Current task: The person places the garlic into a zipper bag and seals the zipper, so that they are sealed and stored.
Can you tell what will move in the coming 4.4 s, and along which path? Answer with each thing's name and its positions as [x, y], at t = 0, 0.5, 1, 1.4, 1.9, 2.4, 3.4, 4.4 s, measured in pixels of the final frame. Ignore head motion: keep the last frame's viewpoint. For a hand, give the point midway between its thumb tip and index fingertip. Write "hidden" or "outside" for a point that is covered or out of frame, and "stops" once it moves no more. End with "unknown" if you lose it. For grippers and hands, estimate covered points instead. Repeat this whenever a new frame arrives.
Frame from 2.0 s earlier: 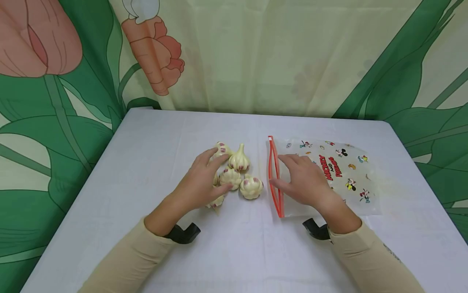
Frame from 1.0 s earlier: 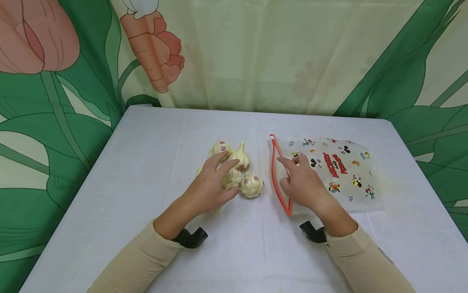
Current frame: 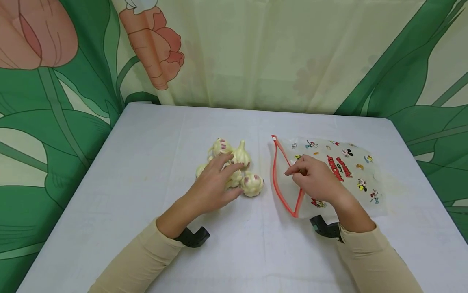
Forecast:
clear cartoon-print zipper bag with red seal: [331, 175] [330, 176] [331, 174] [331, 175] [332, 175] [333, 175] [324, 178] [319, 177]
garlic bulb: [252, 184] [252, 184] [252, 184] [253, 185] [254, 183] [262, 174] [274, 172] [276, 169]
left hand: [244, 179] [247, 181] [255, 181] [254, 184] [256, 183] [262, 175] [275, 171] [277, 170]
right hand: [294, 175] [294, 179] [301, 179] [301, 176] [296, 176] [296, 177] [289, 178] [284, 176]

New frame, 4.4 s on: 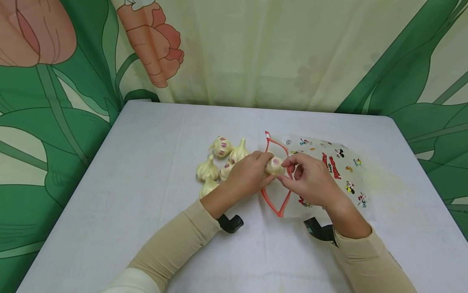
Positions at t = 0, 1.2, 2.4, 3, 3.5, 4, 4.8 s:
garlic bulb: [228, 171] [228, 171] [228, 171] [234, 174] [234, 176] [235, 172] [257, 169]
garlic bulb: [238, 154] [238, 154] [238, 154] [238, 154] [247, 157] stops
left hand: [277, 167] [277, 168] [245, 171] [236, 173] [237, 175] [235, 174] [258, 169]
right hand: [283, 173] [285, 167] [294, 163] [294, 163] [294, 163] [293, 163] [290, 162]

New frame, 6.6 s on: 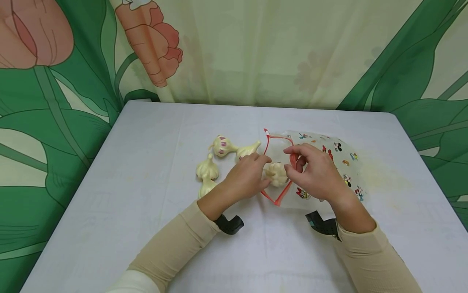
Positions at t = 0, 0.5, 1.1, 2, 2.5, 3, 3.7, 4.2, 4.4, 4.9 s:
garlic bulb: [208, 189] [208, 189] [208, 189] [208, 189] [217, 191] [224, 191] [254, 178] [266, 176] [266, 176] [270, 179]
left hand: [272, 171] [267, 172] [231, 176] [208, 194] [214, 195] [221, 192] [252, 176] [265, 175] [267, 175] [270, 177]

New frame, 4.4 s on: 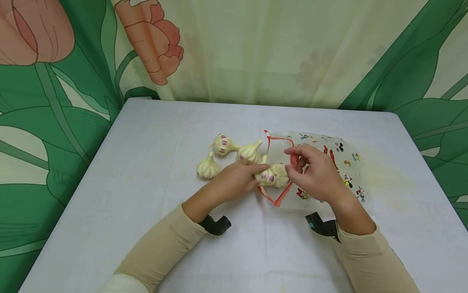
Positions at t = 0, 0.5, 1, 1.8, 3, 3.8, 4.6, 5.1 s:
garlic bulb: [266, 176] [270, 179] [273, 176] [284, 179] [288, 178] stops
left hand: [267, 174] [270, 176] [268, 177] [285, 179] [264, 161] [255, 156] [257, 159] [252, 160]

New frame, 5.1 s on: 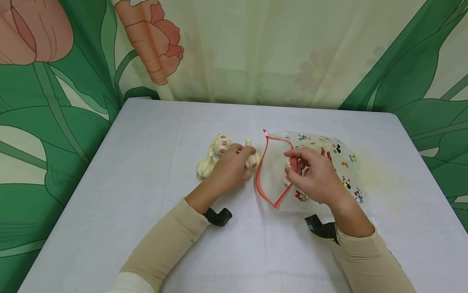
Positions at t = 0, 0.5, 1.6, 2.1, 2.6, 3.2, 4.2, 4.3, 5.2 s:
garlic bulb: [251, 159] [262, 169] [276, 180] [276, 178] [277, 178] [283, 181] [288, 178] stops
left hand: [253, 161] [264, 170] [277, 178] [270, 176] [273, 177] [281, 180] [286, 179] [284, 178] [223, 169]

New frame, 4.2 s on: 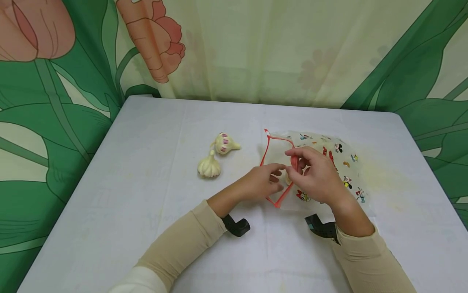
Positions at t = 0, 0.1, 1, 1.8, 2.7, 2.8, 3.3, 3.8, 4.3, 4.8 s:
garlic bulb: [209, 167] [209, 167] [209, 167] [210, 169] [256, 176] [260, 178] [272, 182] [279, 179] [284, 180] [286, 179]
left hand: [288, 178] [286, 177] [224, 167] [210, 163] [245, 177] [248, 178] [261, 181] [271, 178] [279, 179] [283, 177]

